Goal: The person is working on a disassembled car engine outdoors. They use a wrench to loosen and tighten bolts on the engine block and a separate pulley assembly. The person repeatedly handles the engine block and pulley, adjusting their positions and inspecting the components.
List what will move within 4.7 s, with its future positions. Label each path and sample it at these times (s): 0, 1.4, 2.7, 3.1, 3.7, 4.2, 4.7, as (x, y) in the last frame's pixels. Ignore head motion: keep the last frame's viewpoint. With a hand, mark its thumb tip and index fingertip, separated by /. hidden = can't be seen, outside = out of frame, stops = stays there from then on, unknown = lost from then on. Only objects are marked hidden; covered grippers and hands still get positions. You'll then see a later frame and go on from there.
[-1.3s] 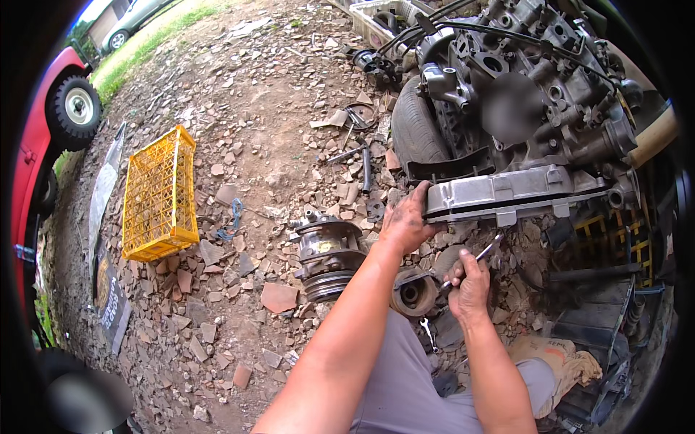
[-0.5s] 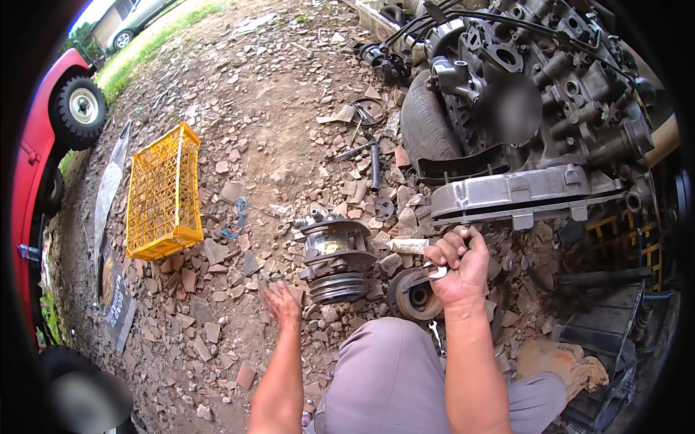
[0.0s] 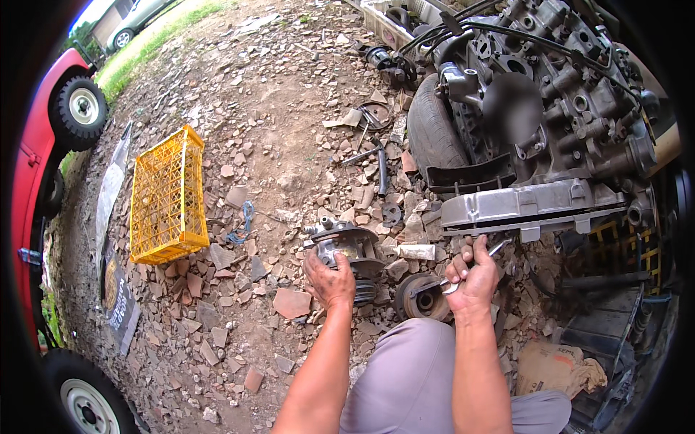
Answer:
large silver combination wrench: (476, 266) (480, 251) (458, 281) (458, 280) (501, 294) (516, 199) (508, 223)
left hand: (337, 252)/(312, 251) (337, 257)/(320, 248) (336, 267)/(319, 263) (333, 267)/(319, 266) (345, 262)/(330, 260) (351, 254)/(337, 254) (354, 253)/(340, 253)
right hand: (484, 236)/(470, 243) (470, 234)/(465, 237) (468, 252)/(453, 256) (462, 252)/(446, 257) (508, 312)/(499, 289) (520, 235)/(521, 237) (488, 253)/(491, 255)

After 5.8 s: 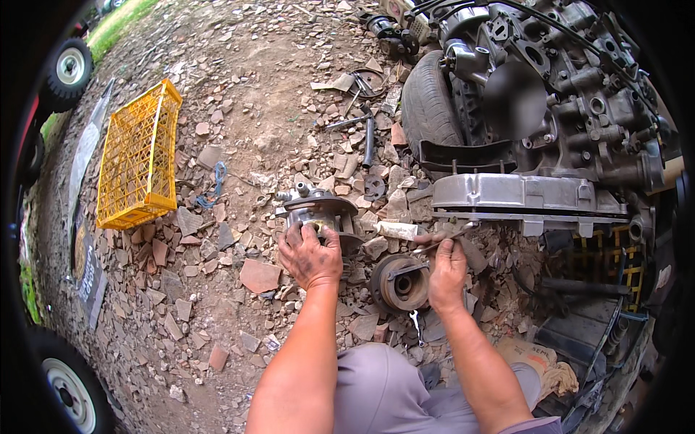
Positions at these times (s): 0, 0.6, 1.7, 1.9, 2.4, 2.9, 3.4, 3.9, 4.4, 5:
large silver combination wrench: (443, 239) (514, 284) (499, 224) (494, 242) (486, 228) (427, 228) (466, 296) (474, 241) (448, 233) (418, 232)
left hand: (326, 228)/(310, 229) (328, 228)/(312, 228) (318, 230)/(303, 232) (327, 229)/(312, 229) (324, 231)/(308, 229) (324, 231)/(307, 229) (322, 230)/(309, 230) (319, 230)/(304, 230) (312, 231)/(294, 229) (312, 226)/(292, 220)
right hand: (447, 238)/(432, 238) (529, 301)/(520, 294) (537, 238)/(535, 232) (512, 263)/(514, 253) (487, 233)/(485, 224) (418, 219)/(394, 211) (468, 318)/(446, 324) (475, 243)/(472, 236) (450, 235)/(446, 227) (416, 230)/(415, 222)

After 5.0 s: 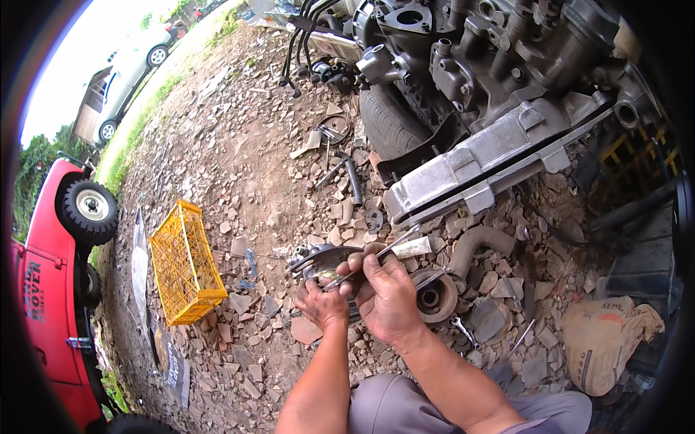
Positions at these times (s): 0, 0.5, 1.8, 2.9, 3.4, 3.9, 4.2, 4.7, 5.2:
large silver combination wrench: (372, 258) (404, 279) (438, 232) (386, 261) (382, 270) (504, 233) (535, 220) (532, 218) (524, 219)
left hand: (324, 277)/(311, 277) (326, 279)/(315, 282) (317, 280)/(307, 284) (322, 282)/(309, 282) (306, 274)/(293, 278) (330, 218)/(307, 221) (574, 124)/(536, 65) (591, 102)/(559, 68) (583, 87)/(537, 58)
right hand: (372, 257)/(363, 251) (409, 269)/(381, 280) (446, 238)/(437, 228) (385, 266)/(374, 265) (392, 286)/(389, 282) (509, 249)/(504, 249) (539, 235)/(532, 237) (536, 233)/(527, 232) (529, 233)/(519, 231)

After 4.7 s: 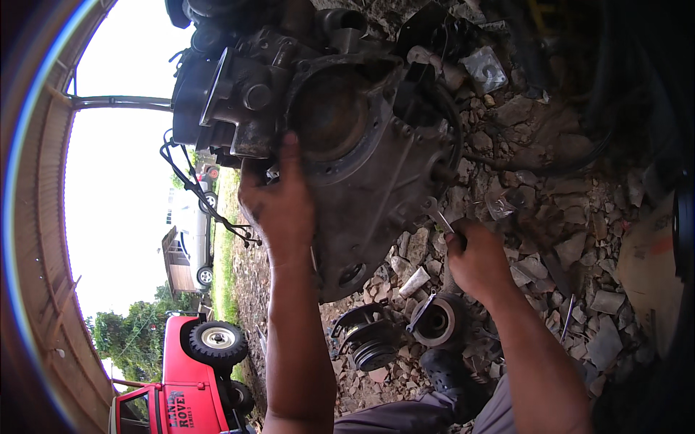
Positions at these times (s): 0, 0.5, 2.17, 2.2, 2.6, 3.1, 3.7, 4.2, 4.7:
large silver combination wrench: (444, 221) (434, 231) (455, 255) (459, 254) (473, 255) (469, 250) (459, 268) (380, 279) (360, 268)
left hand: (295, 130)/(275, 134) (287, 123)/(271, 142) (311, 222)/(271, 194) (311, 237)/(269, 208) (333, 271)/(301, 244) (326, 252)/(308, 235) (353, 290)/(318, 261) (357, 289)/(325, 264) (344, 313)/(333, 310)
right hand: (454, 235)/(453, 236) (441, 243)/(441, 243) (461, 265)/(463, 258) (463, 265)/(465, 258) (475, 266)/(480, 260) (474, 267)/(479, 263) (461, 277)/(463, 270) (384, 284)/(381, 273) (364, 267)/(358, 262)

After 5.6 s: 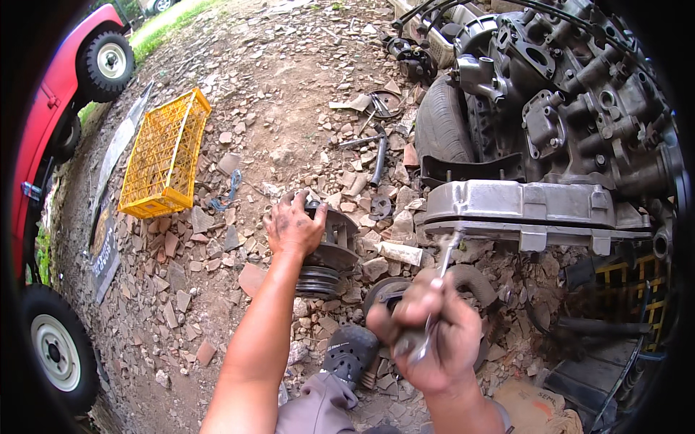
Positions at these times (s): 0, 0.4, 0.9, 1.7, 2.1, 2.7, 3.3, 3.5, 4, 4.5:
large silver combination wrench: (437, 293) (483, 266) (492, 246) (476, 249) (426, 260) (499, 255) (484, 247) (467, 249) (406, 265) (449, 301)
right hand: (454, 272)/(445, 286) (489, 283)/(485, 266) (507, 259)/(499, 243) (467, 253)/(459, 256) (446, 250)/(431, 250) (509, 269)/(506, 256) (485, 255)/(485, 250) (465, 256)/(455, 258) (412, 264)/(390, 268) (449, 308)/(443, 306)

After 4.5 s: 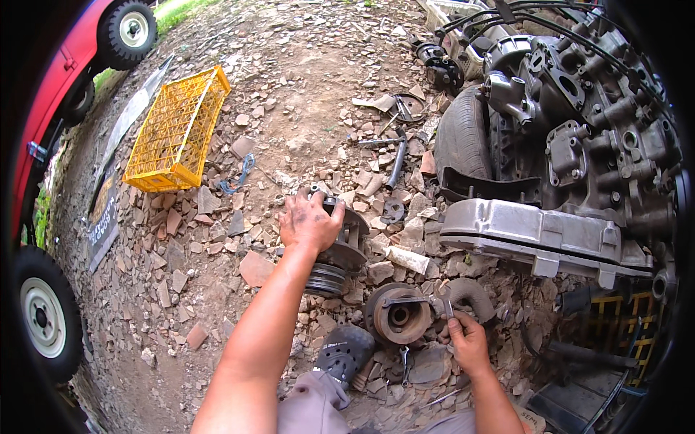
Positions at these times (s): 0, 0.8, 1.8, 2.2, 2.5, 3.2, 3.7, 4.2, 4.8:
large silver combination wrench: (450, 312) (462, 342) (488, 278) (465, 272) (449, 267) (464, 348) (458, 337) stops
smaller silver wrench: hidden hidden hidden hidden hidden hidden (461, 351) (469, 346) (470, 306)
left hand: (341, 204)/(321, 198) (339, 212)/(319, 201) (343, 205)/(319, 198) (344, 203)/(320, 196) (343, 204)/(321, 199) (344, 203)/(319, 195) (333, 197)/(309, 190) stops
right hand: (450, 319)/(443, 317) (459, 311)/(464, 306) (494, 284)/(490, 272) (494, 271)/(488, 260) (446, 269)/(443, 266) (464, 330)/(467, 324) (469, 344)/(470, 342) (464, 344)/(470, 338) (476, 320)/(475, 305)

